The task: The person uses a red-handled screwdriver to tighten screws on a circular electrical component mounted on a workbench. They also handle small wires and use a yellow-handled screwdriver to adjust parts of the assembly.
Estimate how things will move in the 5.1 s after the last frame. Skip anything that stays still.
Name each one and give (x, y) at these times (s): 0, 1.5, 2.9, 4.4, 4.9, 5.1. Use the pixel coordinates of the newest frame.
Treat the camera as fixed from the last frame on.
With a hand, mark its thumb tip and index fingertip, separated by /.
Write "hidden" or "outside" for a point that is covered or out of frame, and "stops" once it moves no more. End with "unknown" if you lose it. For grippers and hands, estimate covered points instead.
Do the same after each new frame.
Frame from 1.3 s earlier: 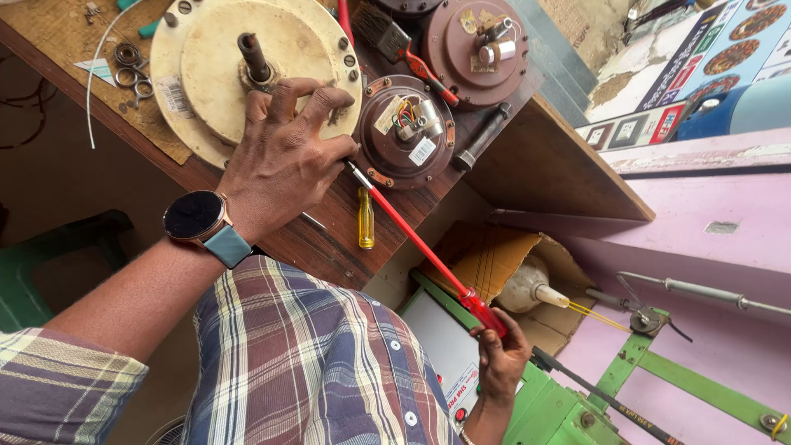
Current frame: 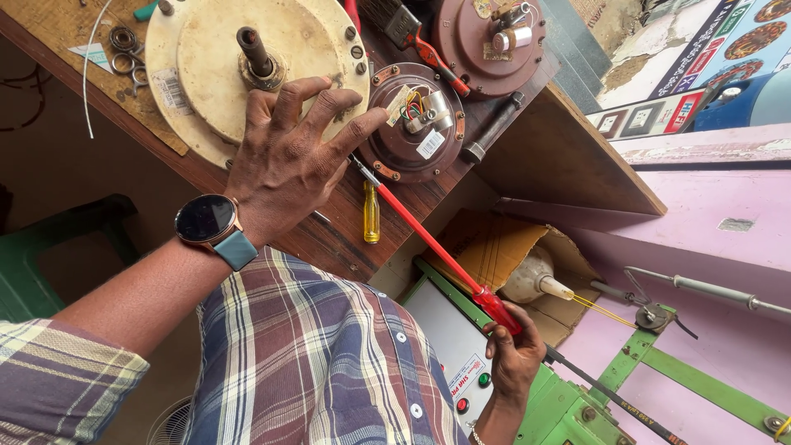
long red-handled screwdriver: (457, 269) (464, 264) (477, 271) (450, 268) (454, 270) (456, 272)
cream round fan motor: (256, 64) (248, 72) (234, 71) (244, 74) stops
left hand: (340, 147)/(384, 110) (326, 150)/(378, 114) (324, 154)/(370, 117) (329, 161)/(335, 155) stops
right hand: (499, 330)/(507, 310) (523, 310)/(532, 298) (533, 333)/(574, 314) (505, 325)/(507, 316) (512, 336)/(516, 325) (515, 340)/(522, 328)

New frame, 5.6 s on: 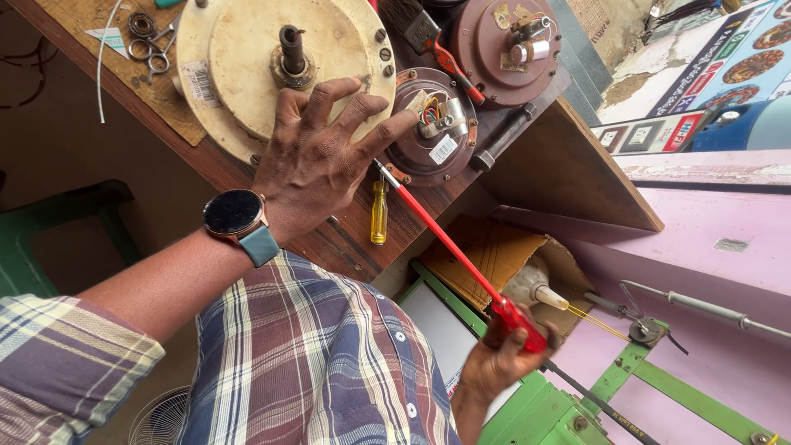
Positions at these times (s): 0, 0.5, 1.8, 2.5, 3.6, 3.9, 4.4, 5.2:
left hand: (357, 145)/(414, 110) (362, 152)/(421, 116) (365, 158)/(369, 154) (361, 155)/(392, 134) (370, 157)/(373, 151) (370, 161)/(377, 149) (368, 159)/(375, 147) (371, 157)/(416, 120)
right hand: (521, 341)/(549, 329) (535, 323)/(544, 320) (534, 334)/(570, 321) (530, 345)/(571, 342) (533, 362)/(565, 346) (519, 349)/(547, 340) (516, 353)/(542, 343) (525, 349)/(561, 340)

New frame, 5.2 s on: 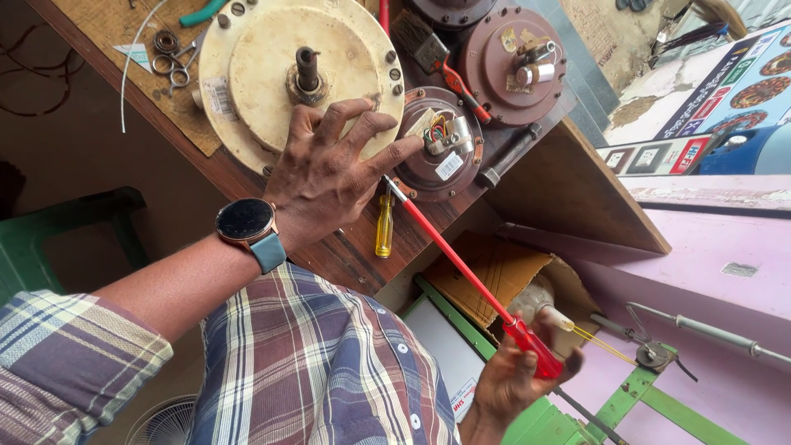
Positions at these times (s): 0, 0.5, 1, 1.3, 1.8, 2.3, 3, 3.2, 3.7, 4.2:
long red-handled screwdriver: (486, 295) (496, 295) (493, 291) (496, 291) (500, 289) (461, 222) stops
cream round fan motor: (300, 82) (303, 87) (308, 90) (309, 88) (308, 87) (312, 95) (327, 89) (333, 95) (371, 93) (378, 86)
left hand: (377, 171)/(420, 137) (374, 173)/(421, 137) (372, 179)/(421, 139) (373, 177)/(413, 147) (374, 177)/(414, 146) (385, 191)/(415, 149) (260, 150)/(203, 112) (270, 160)/(220, 119) (297, 148)/(234, 118) (263, 30)/(269, 3)
right hand: (529, 367)/(566, 360) (548, 363)/(578, 355) (548, 347)/(573, 336) (545, 354)/(575, 340) (521, 342)/(520, 345) (479, 245)/(490, 230) (502, 223)/(495, 215) (544, 139)/(535, 130) outside (452, 139)/(443, 122)

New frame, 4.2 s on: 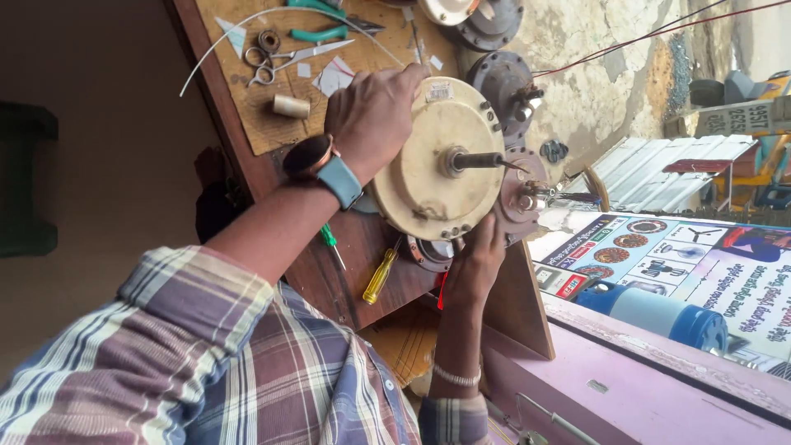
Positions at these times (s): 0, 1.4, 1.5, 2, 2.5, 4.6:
left hand: (408, 90)/(419, 73) (375, 181)/(352, 149) (379, 182)/(347, 152) (368, 102)/(365, 104) outside/(276, 27) unknown
right hand: (484, 228)/(477, 211) (560, 260)/(550, 249) (557, 218)/(549, 207) (492, 177)/(492, 150) (406, 317)/(395, 308) (336, 192)/(330, 195)

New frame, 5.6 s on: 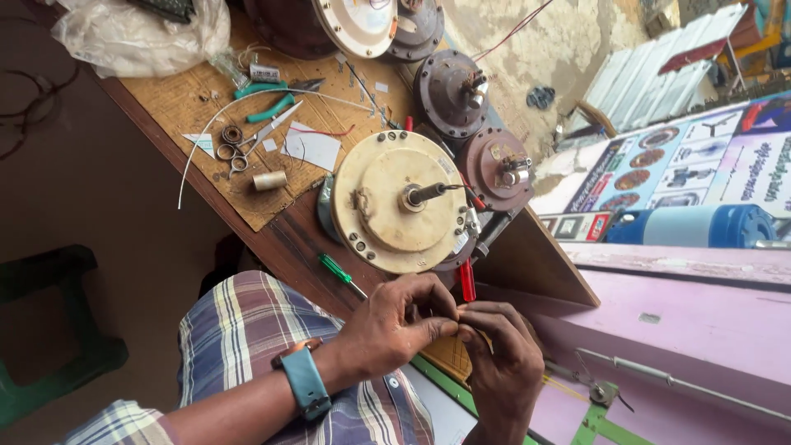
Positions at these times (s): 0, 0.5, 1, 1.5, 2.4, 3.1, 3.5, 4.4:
small metal screw: (459, 319) (501, 328) (516, 332) (504, 332) (488, 317) (466, 308) (465, 310) (475, 328)
left hand: (453, 326)/(450, 316) (488, 338)/(489, 325) (509, 341)/(509, 333) (503, 338)/(499, 316) (485, 324)/(483, 313) (461, 305)/(464, 302) (462, 316)/(460, 304) (476, 346)/(473, 323)
right hand: (458, 325)/(464, 314) (510, 333)/(500, 324) (527, 336)/(513, 331) (514, 338)/(501, 333) (496, 320)/(480, 323) (475, 307)/(460, 312) (473, 307)/(460, 310) (484, 322)/(466, 322)

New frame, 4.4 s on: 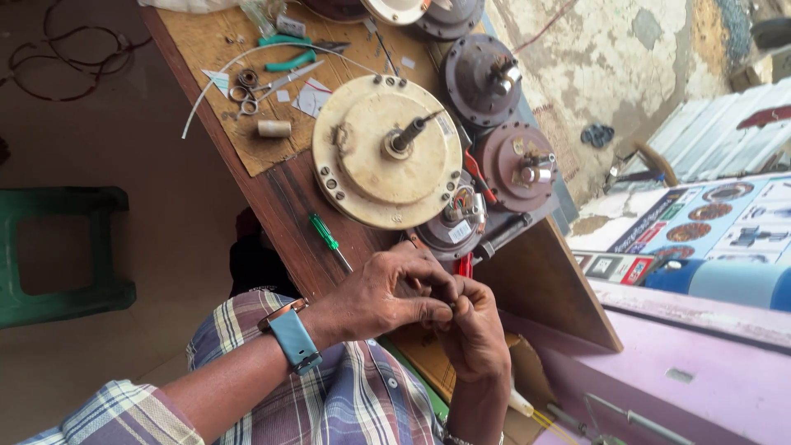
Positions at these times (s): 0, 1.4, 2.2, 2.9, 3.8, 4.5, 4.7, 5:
cream round fan motor: (387, 151) (387, 151) (397, 139) (408, 139) (402, 128) stops
small metal screw: (454, 305) (475, 286) hidden hidden (458, 187) stops
left hand: (446, 318)/(450, 296) (462, 308)/(463, 295) (415, 167)/(427, 92) (438, 125)/(403, 66) (434, 111)/(407, 65) stops
right hand: (466, 302)/(449, 304) (478, 296)/(485, 284) (490, 205)/(488, 203) (536, 155)/(528, 156) (460, 191)/(462, 184) stops

